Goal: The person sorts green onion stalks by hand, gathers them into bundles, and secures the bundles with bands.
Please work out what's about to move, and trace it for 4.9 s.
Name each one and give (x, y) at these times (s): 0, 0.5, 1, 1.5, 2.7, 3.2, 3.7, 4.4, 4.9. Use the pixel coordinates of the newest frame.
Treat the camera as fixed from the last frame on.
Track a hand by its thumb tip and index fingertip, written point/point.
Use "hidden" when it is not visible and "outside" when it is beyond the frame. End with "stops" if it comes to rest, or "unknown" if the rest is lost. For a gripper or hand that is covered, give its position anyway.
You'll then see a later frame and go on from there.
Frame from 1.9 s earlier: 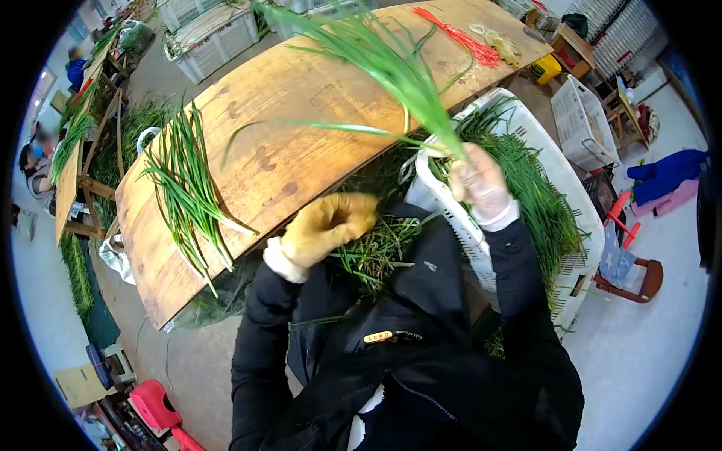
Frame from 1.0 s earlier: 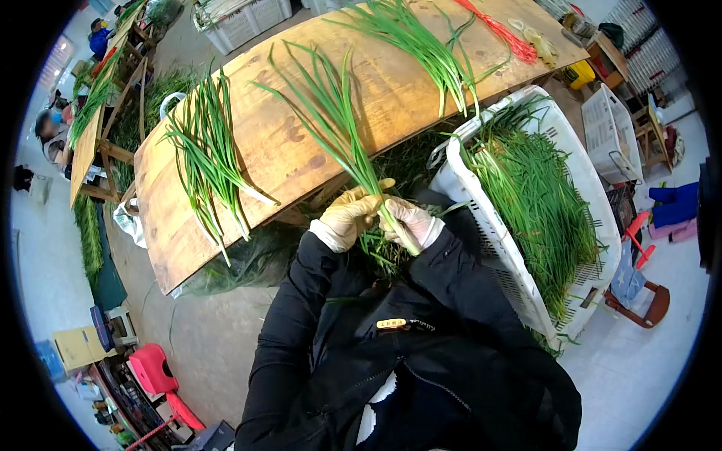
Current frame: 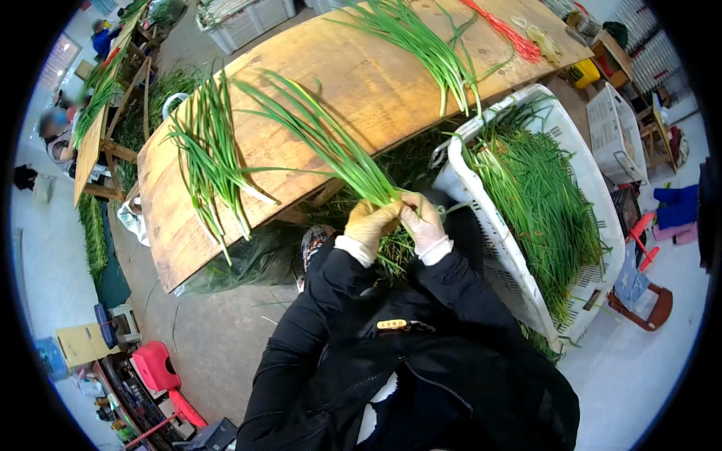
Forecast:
small bunch of green onions: (341, 152) (215, 109) (215, 138) hidden hidden hidden hidden hidden hidden
loose bunch of green onions: (429, 47) (429, 47) (426, 38) (355, 88) (320, 99) stops
few green onion stalks: hidden hidden hidden hidden (378, 63) (363, 116) (363, 126) (371, 141) (401, 198)
left hand: (397, 203)/(397, 197) (229, 130)/(237, 115) (243, 180)/(206, 160) (352, 176)/(361, 179) (185, 118)/(198, 108) (359, 142)/(361, 145) (336, 132)/(336, 130) (384, 191)/(392, 184) (408, 218)/(400, 213)
right hand: (399, 207)/(398, 198) (421, 270)/(428, 263) (455, 90)/(478, 90) (385, 156)/(391, 158) (396, 92)/(398, 99) (381, 163)/(380, 164) (383, 179)/(377, 178) (389, 211)/(383, 210) (380, 176)/(368, 159)

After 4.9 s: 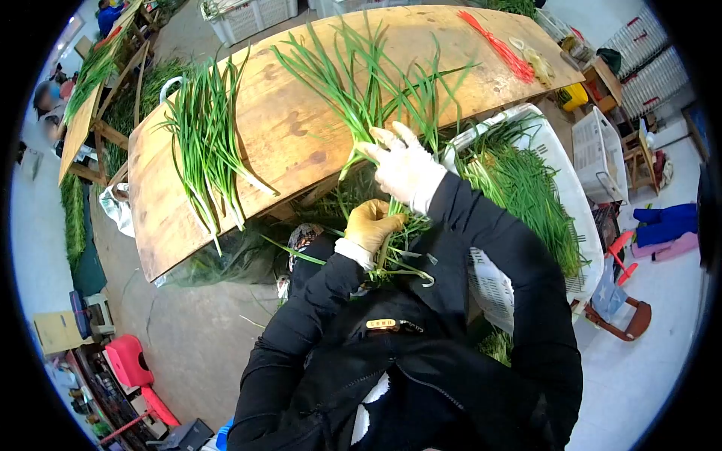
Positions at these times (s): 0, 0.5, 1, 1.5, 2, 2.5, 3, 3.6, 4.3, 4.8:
loose bunch of green onions: (350, 101) (350, 101) (350, 101) (350, 101) (356, 108) (322, 117) (295, 118) (328, 81) (351, 103) (321, 82)
few green onion stalks: (400, 197) (355, 143) (356, 149) (307, 130) (278, 114) (270, 131) stops
single green onion stalk: (430, 124) (430, 124) (430, 124) (430, 124) (430, 124) (430, 124) (430, 124) (430, 124) (420, 117) (347, 94)
left hand: (405, 218)/(397, 212) (357, 185)/(373, 174) (363, 182)/(372, 175) (325, 147)/(336, 144) (282, 148)/(276, 133) (333, 152)/(333, 143) (308, 148)/(319, 147) (347, 125)/(350, 127) (369, 157)/(382, 153) (362, 130)/(364, 119)
right hand: (382, 175)/(371, 158) (444, 189)/(438, 205) (372, 228)/(379, 219) (386, 250)/(398, 250) (378, 166)/(391, 165) (355, 197)/(362, 192) (358, 160)/(371, 164) (366, 183)/(381, 186) (420, 162)/(419, 169) (368, 227)/(376, 222)

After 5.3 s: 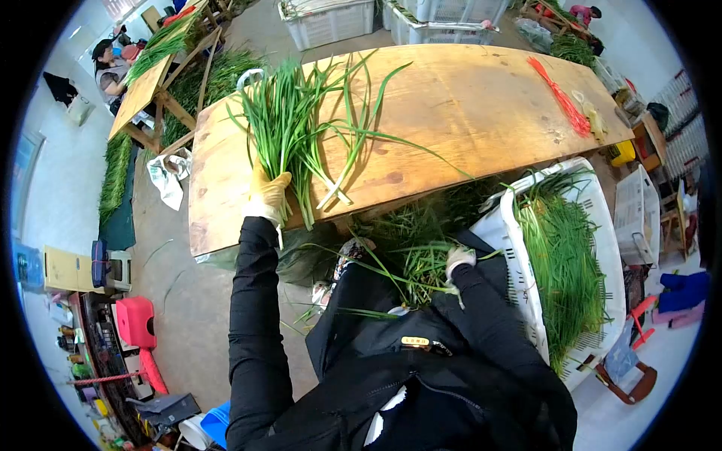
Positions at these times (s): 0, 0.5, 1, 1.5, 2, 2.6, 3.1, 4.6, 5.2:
bundle of trimmed green onions: (282, 130) (280, 132) (336, 120) (415, 139) outside (461, 84) (482, 113) stops
large bunch of untrimmed green onions: hidden hidden hidden hidden hidden hidden (565, 286) (542, 287) (564, 263)
left hand: (287, 174)/(274, 148) (262, 160)/(265, 158) (335, 151)/(335, 155) (296, 187)/(291, 166) (295, 187)/(289, 164) (295, 188)/(290, 170) (447, 246)/(464, 223) (531, 219)/(555, 222) (576, 178)/(582, 180)
right hand: (451, 265)/(452, 252) (351, 153)/(359, 151) (329, 171)/(355, 143) (494, 171)/(488, 161) outside (469, 138)/(489, 110) (541, 292)/(549, 278) (553, 360)/(558, 352) (544, 358)/(566, 337)

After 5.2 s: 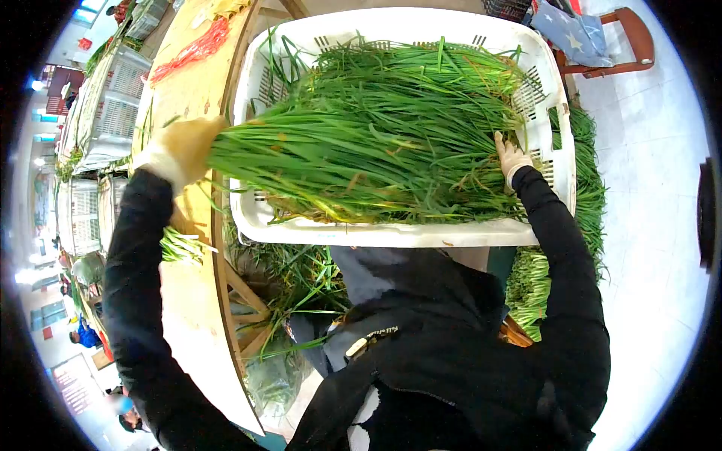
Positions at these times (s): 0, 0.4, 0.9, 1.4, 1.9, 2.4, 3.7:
large bunch of untrimmed green onions: (350, 158) (254, 178) (247, 223) (196, 296) (113, 327) (173, 386) (188, 377)
left hand: (204, 155)/(214, 132) (111, 196)/(112, 162) (117, 253)/(119, 250) (143, 388)/(123, 378) (158, 435)/(132, 429) (222, 397)/(224, 388) (230, 407)/(230, 396)
right hand: (508, 178)/(499, 133) (496, 170)/(491, 134) (212, 245)/(182, 238) (199, 292)/(164, 319) (155, 450)/(132, 436) (182, 405)/(169, 379) (233, 364)/(215, 349)

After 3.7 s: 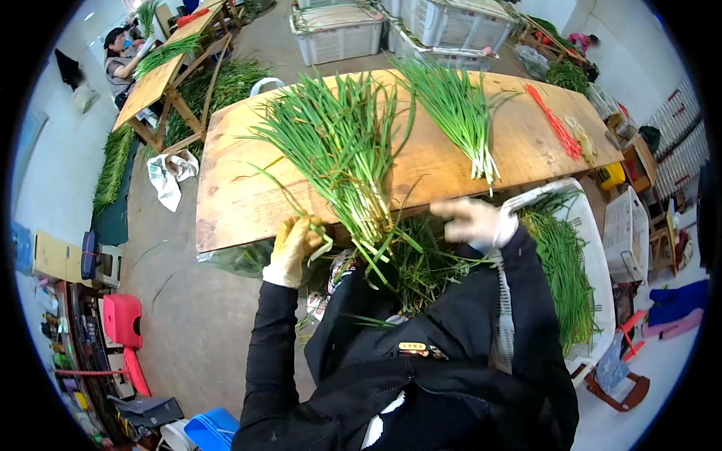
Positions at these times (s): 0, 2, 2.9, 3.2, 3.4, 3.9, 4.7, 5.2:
large bunch of untrimmed green onions: (338, 152) hidden (583, 175) (636, 210) (637, 227) (546, 173) (541, 175) (543, 200)

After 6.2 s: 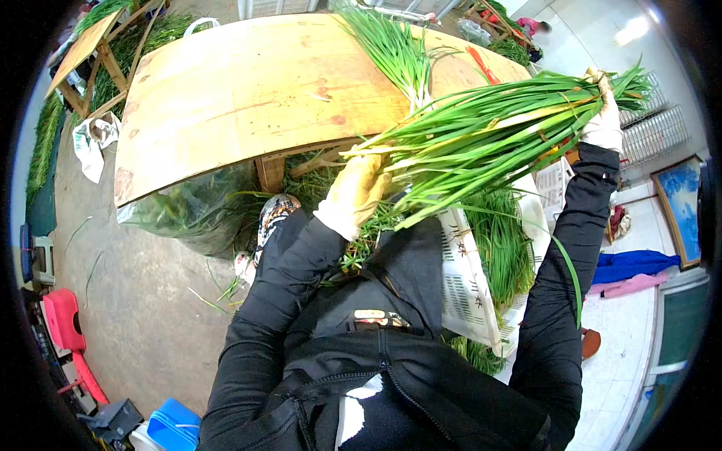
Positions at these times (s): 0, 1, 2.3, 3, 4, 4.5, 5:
large bunch of untrimmed green onions: (491, 133) (492, 128) (486, 224) (502, 232) (488, 245) (485, 244) (508, 251)
left hand: (385, 180)/(389, 156) (358, 198)/(357, 202) (397, 234)/(397, 226) (380, 243)/(392, 186) (387, 235)/(396, 224) (387, 228)/(388, 224) (367, 223)/(362, 190)
right hand: (600, 74)/(589, 67) (605, 60)/(594, 56) (612, 188)/(607, 202) (640, 233)/(635, 243) (635, 241)/(633, 251) (638, 234)/(634, 245) (654, 243)/(650, 254)

